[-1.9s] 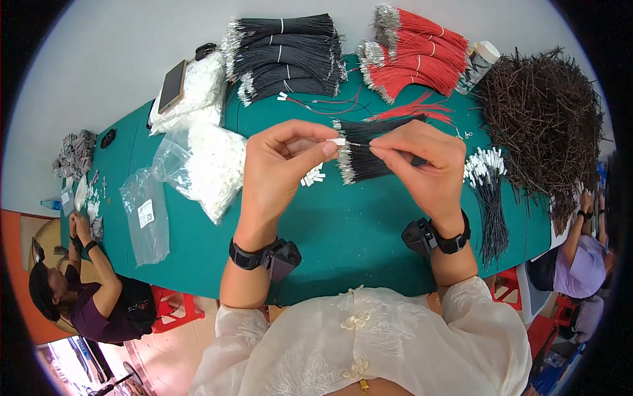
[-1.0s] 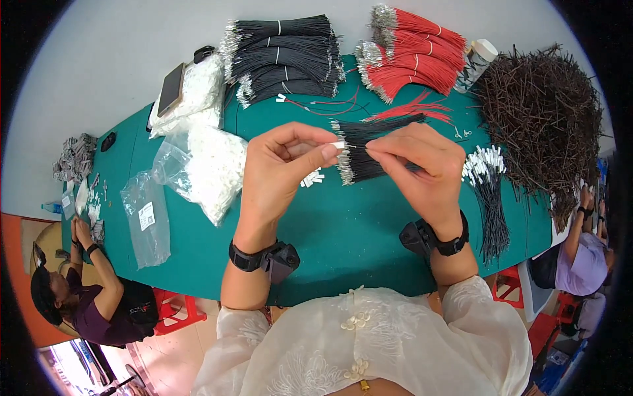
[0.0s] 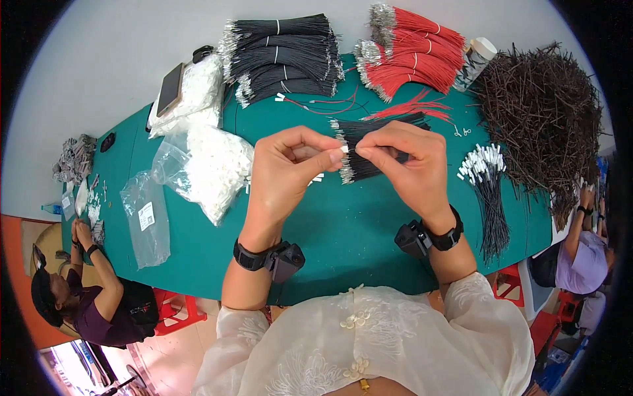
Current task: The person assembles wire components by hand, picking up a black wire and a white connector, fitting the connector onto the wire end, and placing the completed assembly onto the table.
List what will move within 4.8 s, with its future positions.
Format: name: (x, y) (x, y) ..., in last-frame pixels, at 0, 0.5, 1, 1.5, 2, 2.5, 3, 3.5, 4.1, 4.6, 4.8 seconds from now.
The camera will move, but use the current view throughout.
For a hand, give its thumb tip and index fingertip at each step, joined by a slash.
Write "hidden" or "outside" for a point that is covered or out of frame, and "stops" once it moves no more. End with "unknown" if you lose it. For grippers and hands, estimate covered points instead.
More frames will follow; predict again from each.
white connector: (344, 149) (339, 162) (340, 233) stops
black wire: (392, 152) (390, 162) (378, 222) stops
white connector: hidden hidden hidden (315, 122) (334, 130) (339, 131) (344, 135) (347, 139) (350, 144) (356, 148) (349, 140)
black wire: hidden hidden hidden (384, 148) (394, 141) (397, 143) (395, 145) (395, 146) (397, 148) (399, 154) (402, 146)
left hand: (337, 152)/(334, 144) (323, 148)/(321, 141) (318, 145)/(312, 140) (319, 128)/(318, 121) (321, 123)/(325, 116) (326, 125)/(330, 123) (333, 130)/(334, 127) unknown
right hand: (365, 149)/(365, 142) (362, 166)/(362, 160) (370, 163)/(372, 157) (368, 151)/(370, 148) (374, 141)/(373, 131) (374, 141)/(377, 131) (376, 142)/(374, 133) (372, 143)/(372, 135) (374, 147)/(372, 138) (372, 147)/(371, 140) (380, 143)/(379, 136)

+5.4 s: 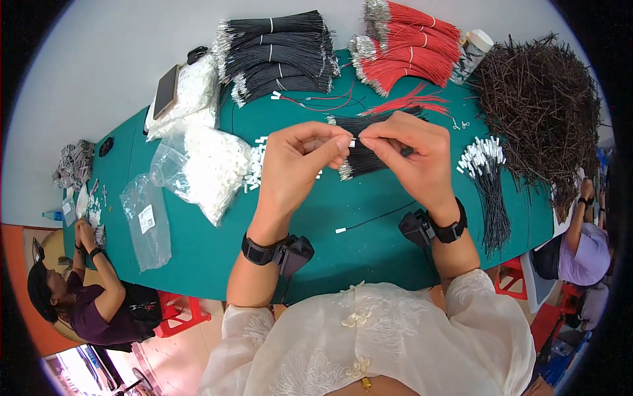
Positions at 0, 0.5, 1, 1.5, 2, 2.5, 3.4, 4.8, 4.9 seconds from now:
white connector: (351, 144) (353, 144) (352, 146) (350, 149) (350, 147) (343, 132) (348, 137) (353, 148) (352, 148)
left hand: (344, 140)/(347, 135) (345, 141)/(348, 135) (346, 142)/(345, 139) (344, 142)/(344, 141) (344, 141)/(343, 139) (334, 133)/(337, 126) (338, 137)/(342, 130) (345, 146)/(346, 140) (344, 147)/(345, 141)
right hand: (370, 140)/(368, 132) (368, 144)/(368, 141) (366, 144)/(363, 145) (365, 146)/(364, 138) (366, 144)/(365, 137) (373, 138)/(375, 132) (373, 141)/(376, 138) (368, 150)/(369, 144) (367, 150)/(368, 144)

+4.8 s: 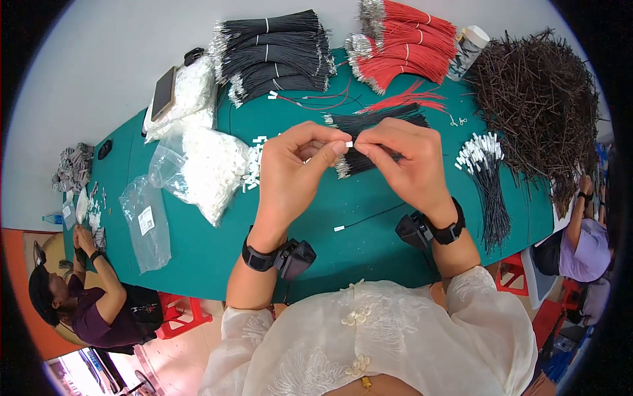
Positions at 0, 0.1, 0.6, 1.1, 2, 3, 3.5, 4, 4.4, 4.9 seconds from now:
white connector: (348, 145) (347, 145) (337, 143) (335, 224) stops
black wire: (394, 152) (393, 154) (390, 149) (371, 208) stops
white connector: hidden hidden hidden hidden (320, 130) (324, 140) (325, 140) (325, 140) (326, 140) (334, 146)
black wire: hidden hidden hidden hidden (388, 133) (386, 140) (386, 140) (388, 142) (386, 143) (384, 148)
left hand: (341, 144)/(341, 138) (340, 144)/(341, 139) (329, 139)/(330, 134) (303, 149)/(303, 144) (314, 134)/(315, 127) (319, 147)/(318, 134) (319, 144)/(321, 133) (318, 144)/(320, 132) (319, 144)/(322, 132) (326, 150)/(328, 140)
right hand: (364, 147)/(365, 141) (362, 147)/(364, 141) (366, 144)/(365, 138) (366, 178)/(367, 170) (371, 134)/(370, 135) (366, 139)/(364, 132) stops

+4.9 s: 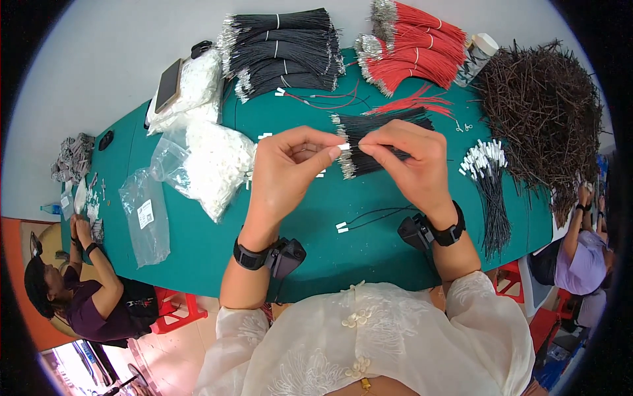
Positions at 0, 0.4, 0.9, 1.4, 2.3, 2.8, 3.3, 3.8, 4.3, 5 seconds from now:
white connector: (343, 147) (344, 148) (343, 220) stops
black wire: (395, 151) (393, 155) (382, 215) stops
white connector: hidden hidden hidden hidden (330, 132) (339, 139) (340, 138) (342, 139) (349, 143) (350, 144)
left hand: (336, 150)/(338, 140) (338, 151)/(339, 141) (303, 141)/(299, 135) (311, 137)/(307, 132) (326, 137)/(324, 128) (334, 143)/(334, 132) (335, 142)/(335, 133) (337, 143)/(336, 133) (343, 146)/(341, 138) (343, 149)/(340, 142)

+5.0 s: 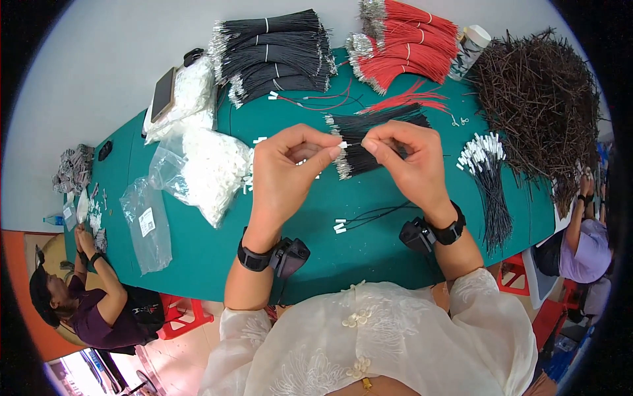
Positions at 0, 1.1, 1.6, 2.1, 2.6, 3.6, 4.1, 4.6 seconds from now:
white connector: (342, 145) (348, 149) (348, 205) (343, 214) stops
black wire: (396, 148) (396, 152) (386, 199) (379, 207) stops
left hand: (335, 149)/(333, 143) (342, 153)/(340, 147) (315, 157)/(309, 150) (317, 156)/(312, 155) (316, 141)/(318, 137) (318, 129)/(320, 131) stops
right hand: (368, 143)/(368, 142) (361, 148)/(362, 146) (367, 196)/(366, 190) (366, 162)/(367, 156) (363, 148)/(360, 149) (368, 143)/(369, 135) stops

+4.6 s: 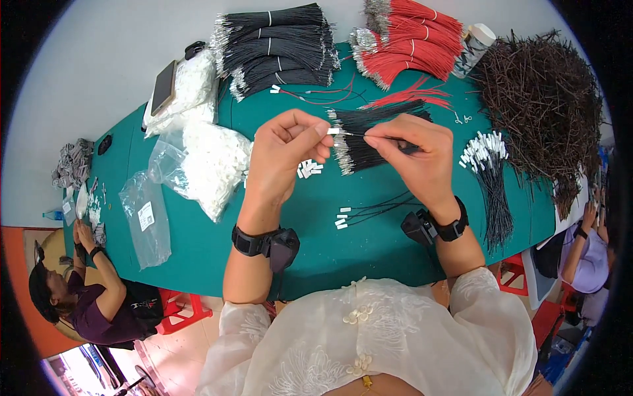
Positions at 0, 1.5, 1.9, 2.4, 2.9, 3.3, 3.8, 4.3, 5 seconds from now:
white connector: (333, 131) (349, 146) (347, 221) stops
black wire: (399, 142) (399, 150) (384, 207) stops
white connector: hidden hidden hidden hidden (319, 136) (332, 133) stops
black wire: hidden hidden hidden hidden (389, 139) (401, 135) stops
left hand: (324, 124)/(325, 126) (317, 130)/(316, 130) (318, 148)/(317, 142) (315, 144)/(314, 140) (315, 140)/(316, 130) (330, 137)/(331, 123) (333, 140)/(334, 124) (331, 137)/(332, 123) (331, 140)/(329, 125)
right hand: (372, 140)/(372, 132) (374, 152)/(376, 147) (376, 170)/(377, 161) (371, 145)/(373, 143) (364, 142)/(362, 134) (374, 136)/(375, 130) stops

